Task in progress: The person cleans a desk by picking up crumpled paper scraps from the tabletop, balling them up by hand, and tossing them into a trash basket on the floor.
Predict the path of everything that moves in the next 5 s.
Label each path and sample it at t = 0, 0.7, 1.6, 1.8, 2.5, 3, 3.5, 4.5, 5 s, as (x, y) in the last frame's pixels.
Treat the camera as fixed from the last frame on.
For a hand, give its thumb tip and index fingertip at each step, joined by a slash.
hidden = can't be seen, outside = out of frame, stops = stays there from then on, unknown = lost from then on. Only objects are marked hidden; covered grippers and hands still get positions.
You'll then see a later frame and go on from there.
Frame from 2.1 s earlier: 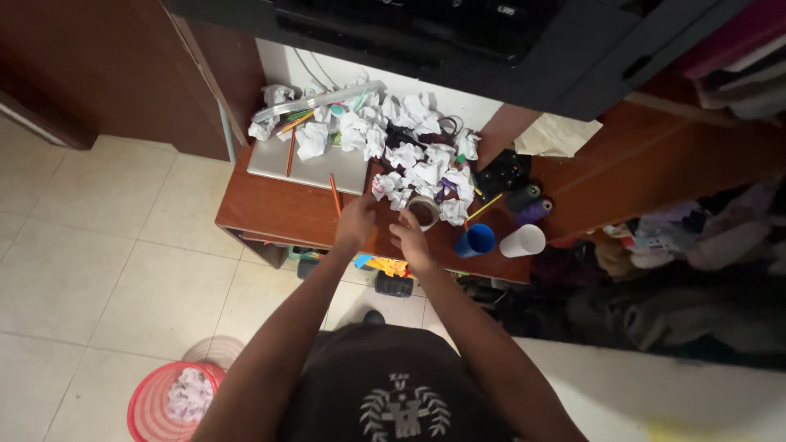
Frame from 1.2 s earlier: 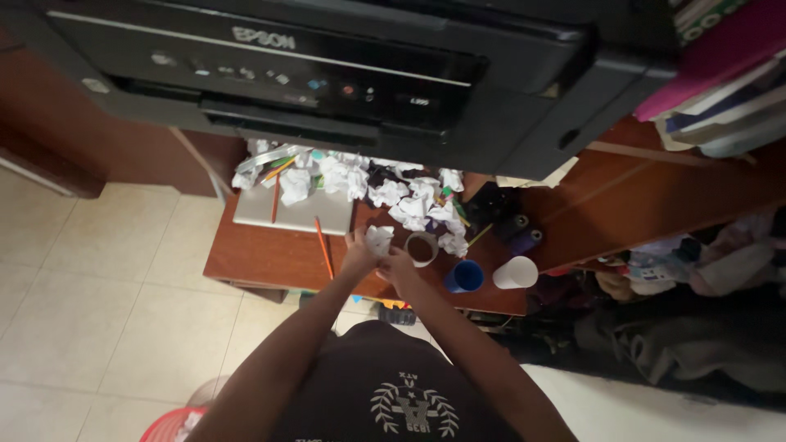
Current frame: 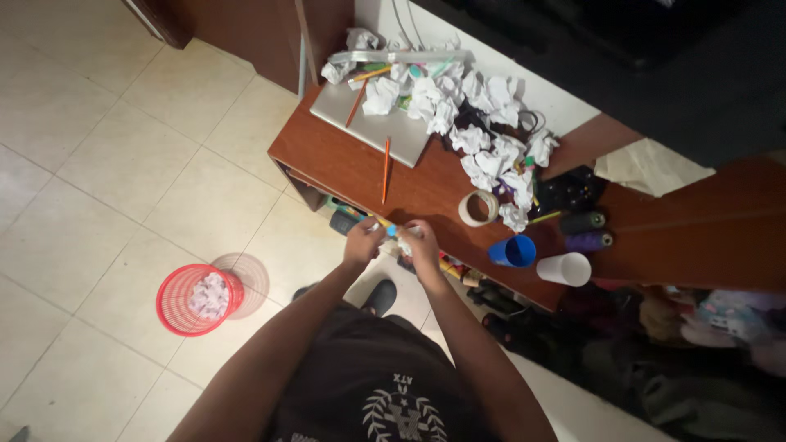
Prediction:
small crumpled white paper: (373, 227) hidden (85, 376) hidden hidden hidden hidden hidden hidden
crumpled white paper: (407, 241) (249, 283) (148, 340) (152, 341) (119, 389) hidden hidden hidden hidden
crumpled white paper: (382, 96) (382, 96) (382, 96) (382, 96) (382, 96) (382, 96) (382, 96) (382, 96) (410, 108)
left hand: (386, 228)/(386, 231) (205, 299)/(212, 304) (88, 406)/(72, 411) (112, 407)/(110, 402) (156, 401)/(162, 385) (140, 412)/(147, 396) (150, 350)/(173, 347) (336, 174)/(342, 170) (365, 128)/(372, 124)
right hand: (403, 232)/(407, 228) (241, 287)/(232, 276) (147, 354)/(144, 345) (141, 352)/(145, 346) (89, 387)/(125, 378) (120, 354)/(154, 345) (151, 305)/(161, 291) (391, 149)/(390, 133) (401, 128)/(407, 102)

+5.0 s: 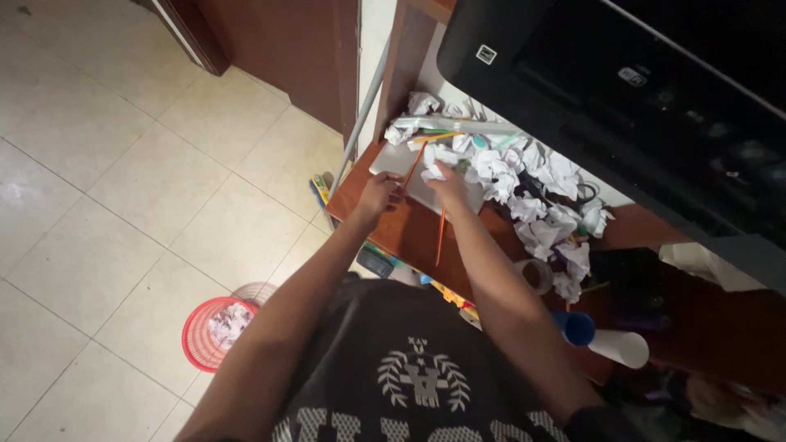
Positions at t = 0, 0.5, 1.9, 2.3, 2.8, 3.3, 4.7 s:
crumpled white paper: (437, 161) (433, 181) (220, 348) (159, 376) hidden hidden hidden
left hand: (395, 184)/(401, 179) (397, 167)/(404, 169) (196, 375)/(205, 343) (174, 416)/(178, 389) (167, 396)/(173, 377) (171, 321)/(182, 319) (435, 197)/(437, 190)
right hand: (428, 182)/(436, 158) (417, 186)/(440, 179) (200, 324)/(217, 338) (169, 345)/(183, 335) (155, 347)/(168, 336) (216, 302)/(218, 292) (490, 196)/(511, 175)

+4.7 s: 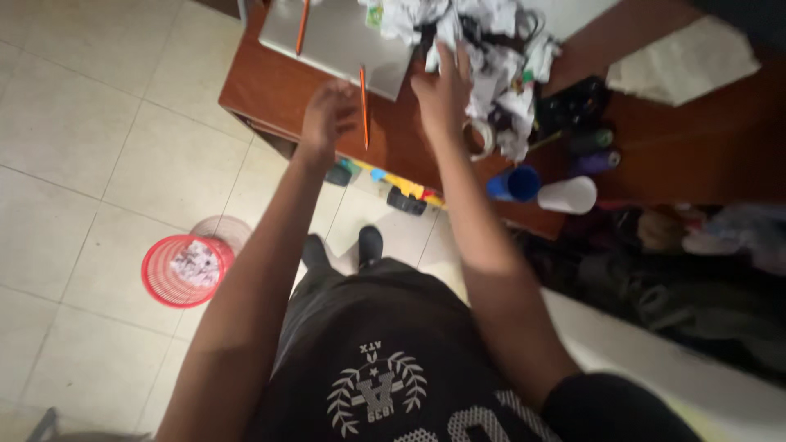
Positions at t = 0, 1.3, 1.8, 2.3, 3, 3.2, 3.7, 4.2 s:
crumpled white paper: (443, 44) (82, 303) (140, 339) (146, 342) hidden hidden hidden hidden
left hand: (346, 101)/(350, 89) (126, 299)/(101, 298) (158, 362)/(178, 344) (137, 395)/(163, 369) (162, 364)/(182, 348) (163, 328)/(183, 316) (237, 200)/(249, 190) (383, 100)/(391, 61)
right hand: (421, 82)/(441, 48) (54, 326)/(54, 317) (117, 337)/(134, 337) (124, 324)/(142, 332) (182, 319)/(185, 315) (180, 290)/(184, 286) (271, 197)/(270, 197) (427, 120)/(422, 119)

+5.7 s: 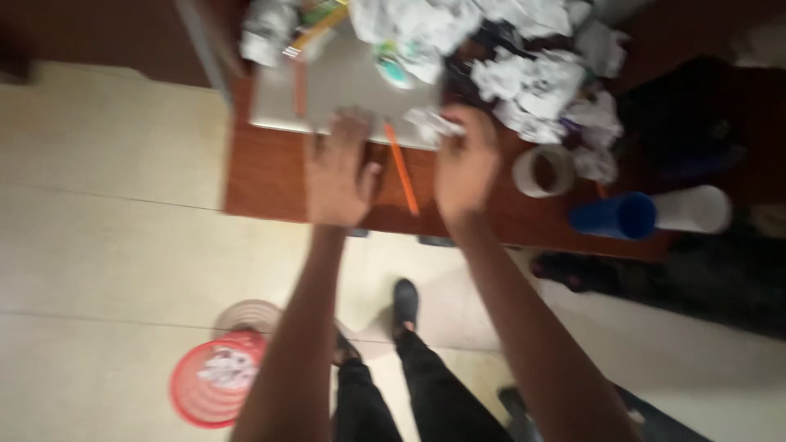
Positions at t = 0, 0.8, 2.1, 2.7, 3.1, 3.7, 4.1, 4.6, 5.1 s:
crumpled white paper: (431, 124) outside hidden hidden hidden hidden hidden hidden hidden
crumpled white paper: (594, 163) (594, 163) (594, 163) (594, 163) (594, 163) (570, 199) (571, 227) (529, 275) (354, 351)
left hand: (381, 163)/(367, 121) outside outside (388, 371)/(394, 348) (568, 332)/(585, 317) (594, 262)/(597, 255) (608, 287)/(627, 270) (566, 346)/(594, 326) (390, 435)/(328, 406)
right hand: (451, 138)/(451, 120) outside (229, 393)/(243, 365) (429, 347)/(431, 324) (559, 348)/(574, 318) (556, 300)/(581, 267) (552, 292)/(569, 273) (635, 333)/(604, 297) outside/(352, 415)

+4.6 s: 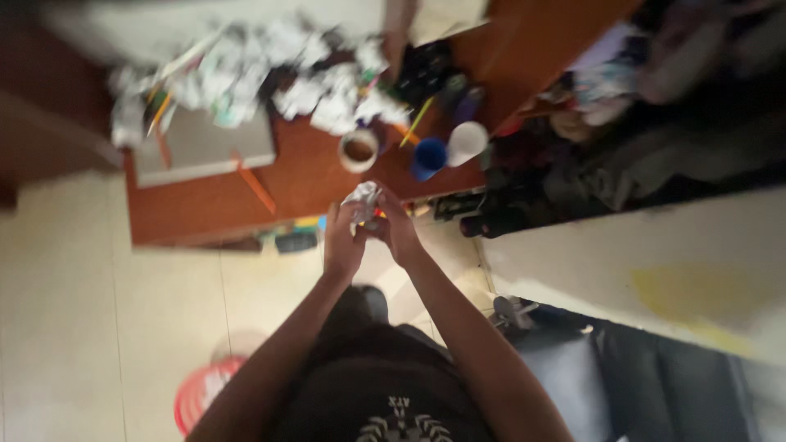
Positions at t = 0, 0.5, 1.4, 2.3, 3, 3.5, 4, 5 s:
crumpled white paper: (362, 203) (259, 281) (237, 440) hidden hidden hidden hidden hidden
crumpled white paper: (126, 123) (126, 123) (126, 123) (126, 123) hidden hidden hidden (166, 221)
left hand: (357, 228)/(361, 204) (238, 321)/(179, 307) outside outside outside/(121, 441) (114, 296)/(109, 279) (137, 219)/(88, 202) (134, 248)/(92, 235)
right hand: (384, 198)/(373, 187) (187, 328)/(205, 314) outside outside (123, 424)/(137, 406) (139, 272)/(132, 261) unknown

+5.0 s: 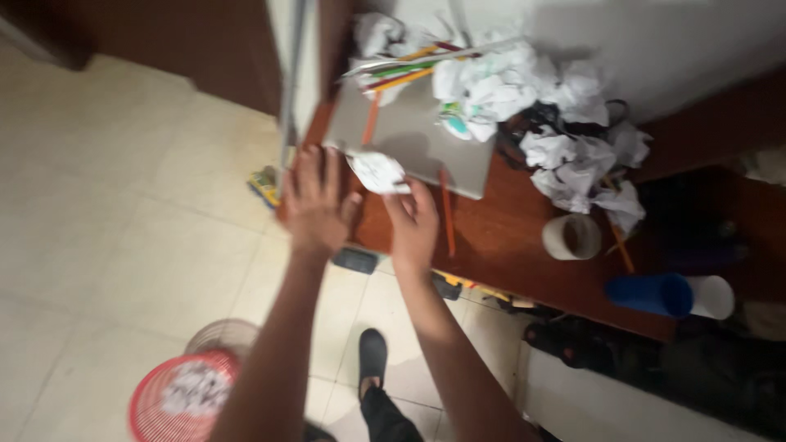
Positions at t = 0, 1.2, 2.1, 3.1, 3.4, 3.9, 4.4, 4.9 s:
crumpled white paper: (377, 171) outside hidden hidden hidden hidden hidden hidden
crumpled white paper: (454, 80) (454, 80) (454, 80) (454, 80) (454, 80) (481, 53) (429, 98) (405, 156)
left hand: (357, 197)/(329, 153) outside outside (425, 221)/(436, 181) (505, 131)/(531, 99) (540, 96)/(556, 74) (498, 130)/(496, 115) (456, 176)/(444, 155)
right hand: (388, 195)/(396, 179) outside outside/(211, 406) (513, 220)/(548, 184) (539, 179)/(551, 176) (543, 186)/(553, 180) (534, 184)/(545, 180) (516, 185)/(527, 179)

